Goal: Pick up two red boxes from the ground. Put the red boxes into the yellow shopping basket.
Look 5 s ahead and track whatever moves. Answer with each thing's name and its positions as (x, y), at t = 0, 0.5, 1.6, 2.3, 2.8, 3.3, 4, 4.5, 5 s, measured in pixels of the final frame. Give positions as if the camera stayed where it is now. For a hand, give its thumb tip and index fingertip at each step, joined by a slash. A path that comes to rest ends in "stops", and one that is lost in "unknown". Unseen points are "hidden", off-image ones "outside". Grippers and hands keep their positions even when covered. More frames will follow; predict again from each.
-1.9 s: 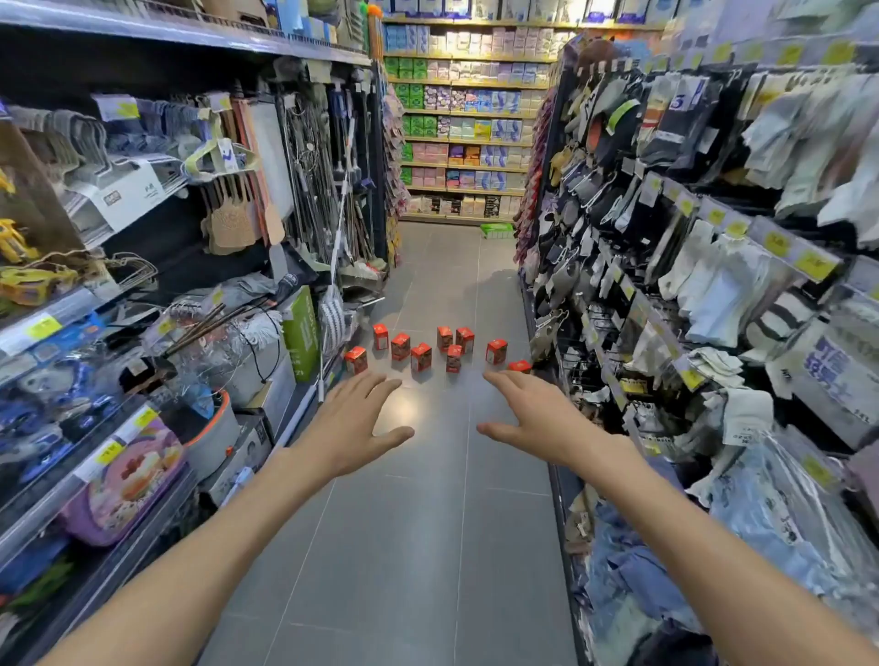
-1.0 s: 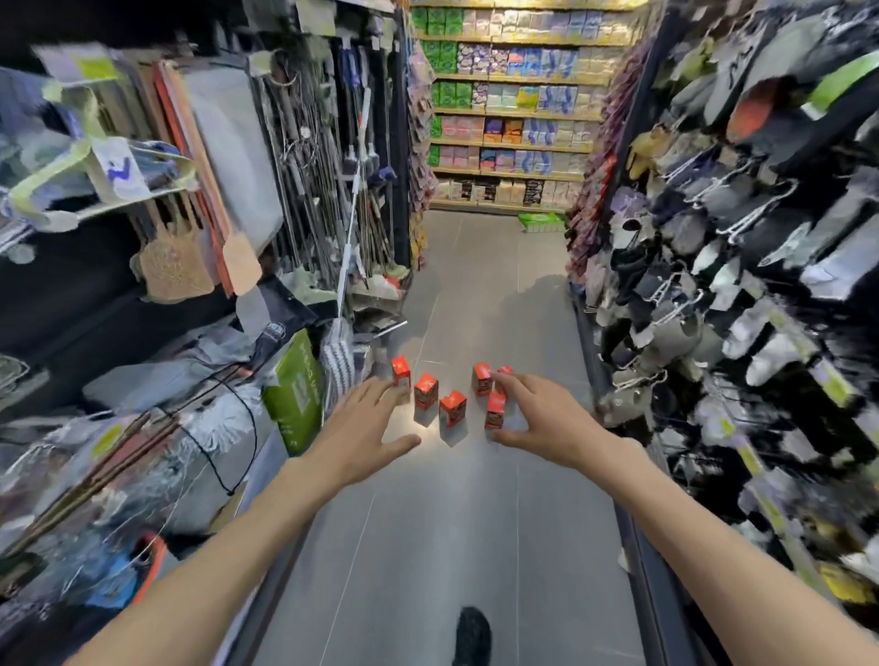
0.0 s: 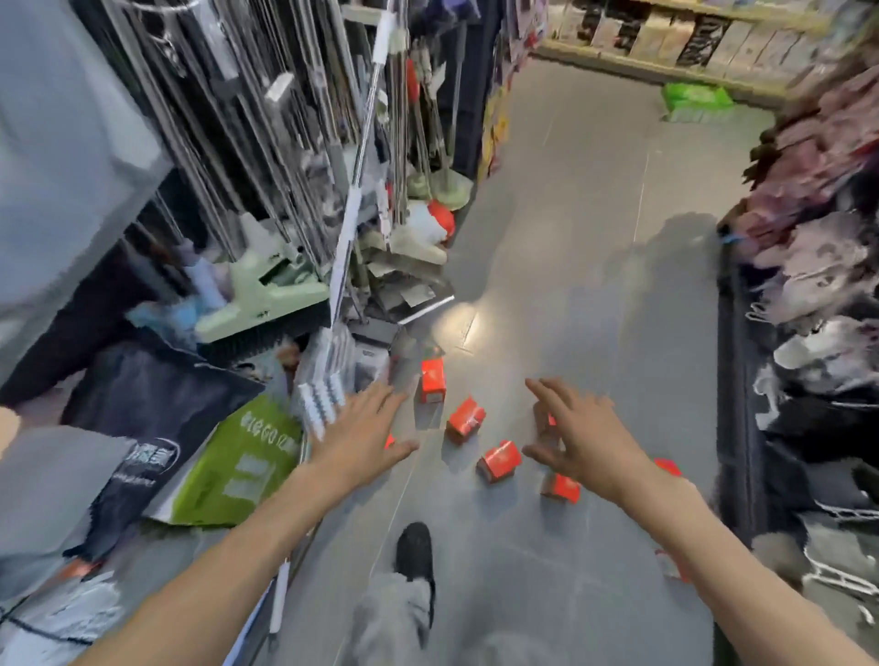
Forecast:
red snack box: (390, 441) (390, 441) (420, 452) (432, 420) (408, 305) (54, 606) hidden hidden hidden
red snack box: (500, 461) (500, 461) (500, 461) (491, 422) (501, 275) (227, 364) hidden hidden hidden
left hand: (417, 438)/(401, 393) (411, 443)/(396, 414) (418, 464)/(413, 431) (437, 430)/(427, 396) (425, 326)/(389, 266) (137, 621)/outside unknown
right hand: (526, 448)/(531, 378) (469, 415)/(469, 380) (506, 472)/(488, 434) (494, 431)/(496, 401) (505, 288)/(505, 237) (242, 421)/(157, 297) unknown

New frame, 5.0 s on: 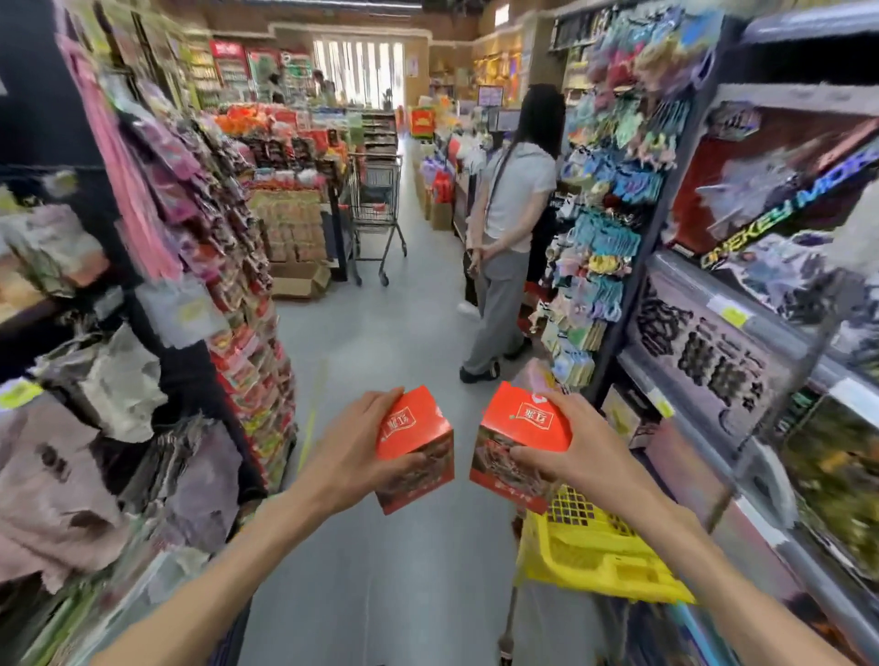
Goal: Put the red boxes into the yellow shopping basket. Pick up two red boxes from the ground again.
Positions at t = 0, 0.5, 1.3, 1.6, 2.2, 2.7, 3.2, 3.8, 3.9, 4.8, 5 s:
red snack box: (415, 448) (501, 305) (598, 381) (598, 435) (594, 462) (591, 463) (592, 460) (597, 398) hidden hidden hidden
red snack box: (519, 445) (559, 330) (624, 401) (614, 448) (603, 484) (596, 492) (594, 493) hidden hidden hidden hidden
left hand: (426, 453)/(401, 384) (503, 314)/(512, 283) (588, 389)/(611, 389) (584, 440)/(614, 438) (578, 463)/(609, 462) (573, 461)/(606, 461) (573, 461)/(608, 457) (616, 415)/(661, 416) (618, 424)/(672, 431) unknown
right hand: (511, 452)/(534, 394) (547, 322)/(582, 304) (607, 388)/(647, 404) (599, 433)/(635, 456) (591, 477)/(622, 488) (582, 488)/(614, 494) (577, 494)/(618, 496) (627, 437)/(675, 449) (635, 446)/(691, 466) unknown

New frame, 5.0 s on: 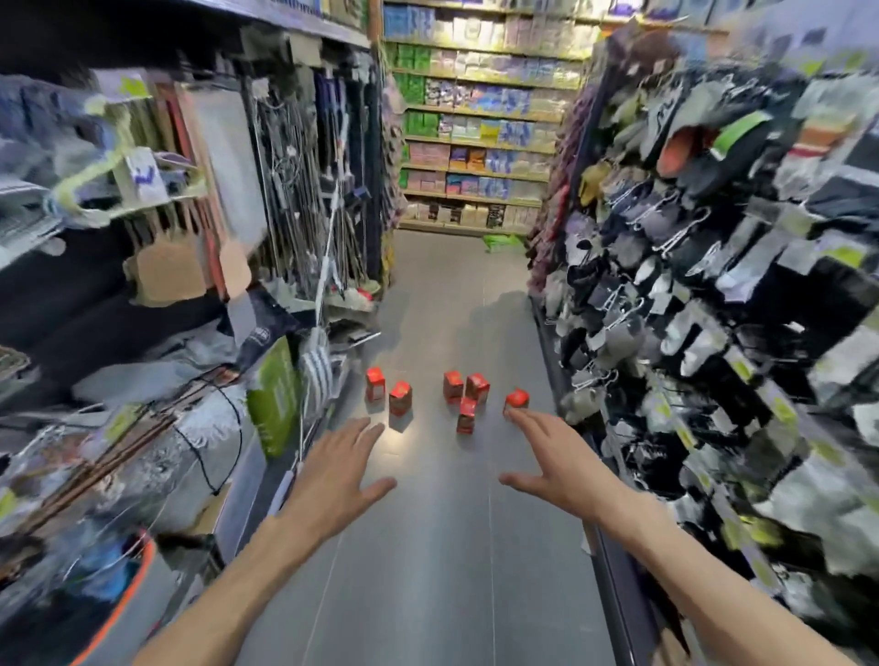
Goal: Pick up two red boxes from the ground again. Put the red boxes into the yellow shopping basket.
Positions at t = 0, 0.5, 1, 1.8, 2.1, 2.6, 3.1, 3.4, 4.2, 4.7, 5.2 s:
red snack box: (400, 398) (400, 398) (400, 398) (400, 398) (400, 398) (406, 385) (405, 391) (402, 364) (336, 272) (356, 328) (494, 483)
red snack box: (453, 384) (453, 384) (453, 384) (453, 384) (453, 384) (453, 384) (451, 384) (441, 351) (374, 233) (337, 275) (406, 402)
left hand: (395, 480)/(379, 427) (425, 319)/(414, 294) (420, 272)/(410, 260) (414, 353)/(402, 344) (411, 385)/(397, 377) (410, 375)/(405, 368) (409, 381)/(403, 373) (405, 353)/(399, 346) (355, 256)/(328, 246) (375, 283)/(353, 301) (490, 411)/(504, 455)
right hand: (501, 476)/(512, 410) (482, 312)/(494, 284) (463, 265)/(471, 251) (442, 321)/(451, 315) (441, 348)/(449, 344) (441, 358)/(450, 353) (443, 378)/(456, 374) (436, 345)/(443, 341) (382, 220)/(371, 221) (361, 261)/(323, 256) (427, 368)/(391, 380)

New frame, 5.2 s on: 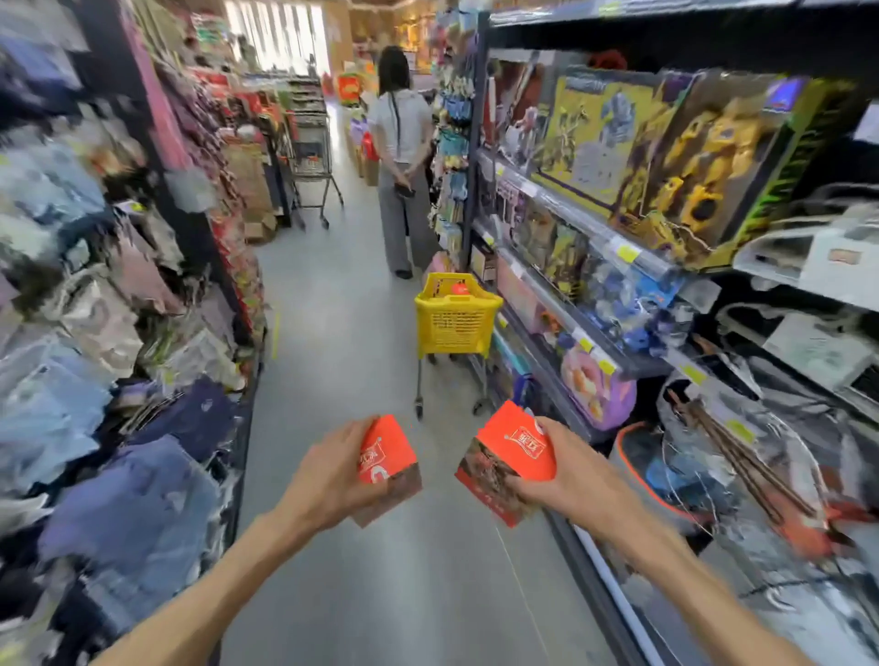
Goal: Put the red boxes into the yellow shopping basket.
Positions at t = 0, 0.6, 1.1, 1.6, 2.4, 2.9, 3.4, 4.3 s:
red snack box: (387, 468) (318, 296) (320, 214) (377, 189) (442, 227) (448, 265) (446, 269) (444, 284)
red snack box: (505, 461) (377, 272) (364, 206) (411, 187) (459, 243) (466, 288) (468, 291) (466, 314)
left hand: (408, 482)/(384, 421) (329, 298)/(313, 277) (329, 212)/(320, 205) (382, 189)/(382, 185) (436, 228)/(451, 227) (439, 266)/(457, 263) (437, 270)/(455, 267) (435, 284)/(453, 282)
right hand: (506, 482)/(524, 428) (378, 276)/(386, 253) (363, 207)/(371, 195) (405, 189)/(419, 184) (450, 239)/(471, 249) (455, 288)/(474, 292) (459, 295)/(478, 291) (456, 316)/(475, 315)

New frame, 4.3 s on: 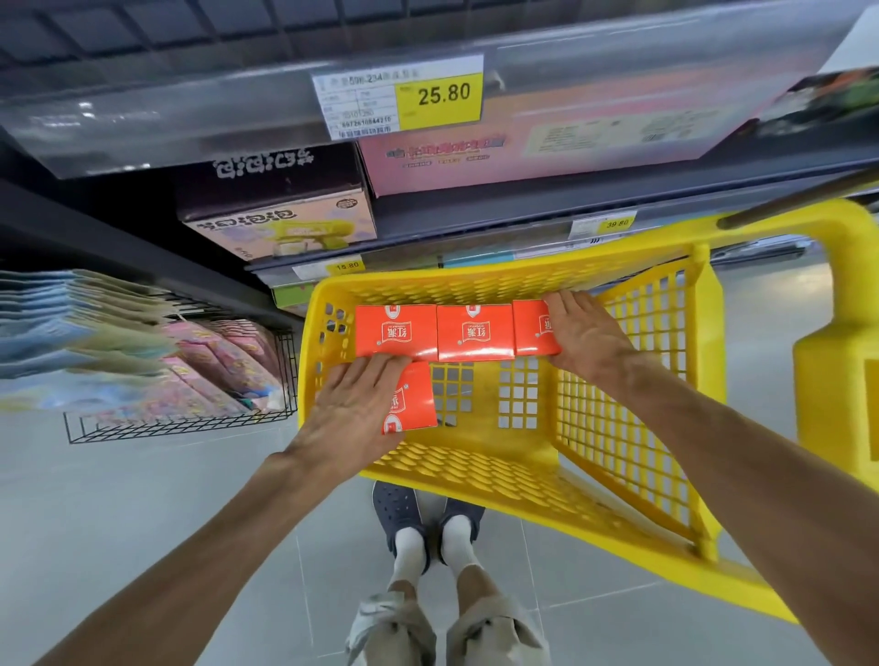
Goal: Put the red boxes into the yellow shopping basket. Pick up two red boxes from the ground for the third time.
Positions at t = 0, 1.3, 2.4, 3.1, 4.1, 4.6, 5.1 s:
red snack box: (537, 328) (565, 338) stops
left hand: (406, 435)/(407, 357) (415, 416)/(417, 343) unknown
right hand: (549, 364)/(548, 300) (582, 371)/(605, 290) unknown

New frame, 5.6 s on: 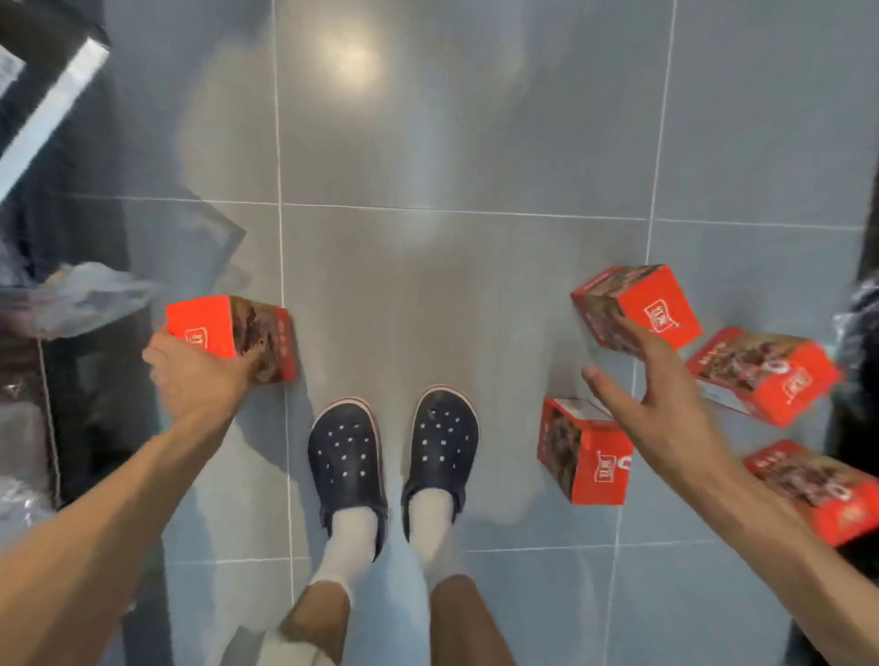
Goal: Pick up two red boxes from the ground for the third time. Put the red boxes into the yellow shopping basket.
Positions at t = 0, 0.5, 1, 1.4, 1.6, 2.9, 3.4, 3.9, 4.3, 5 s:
red snack box: (229, 339) (396, 350) (392, 311) hidden hidden hidden hidden hidden hidden outside
red snack box: (636, 309) (620, 303) (664, 288) hidden hidden hidden hidden hidden hidden hidden
left hand: (268, 353)/(179, 336) (406, 404)/(381, 310) (407, 396)/(381, 247) unknown
right hand: (587, 370)/(610, 307) (611, 337)/(680, 280) (688, 331)/(758, 236) unknown

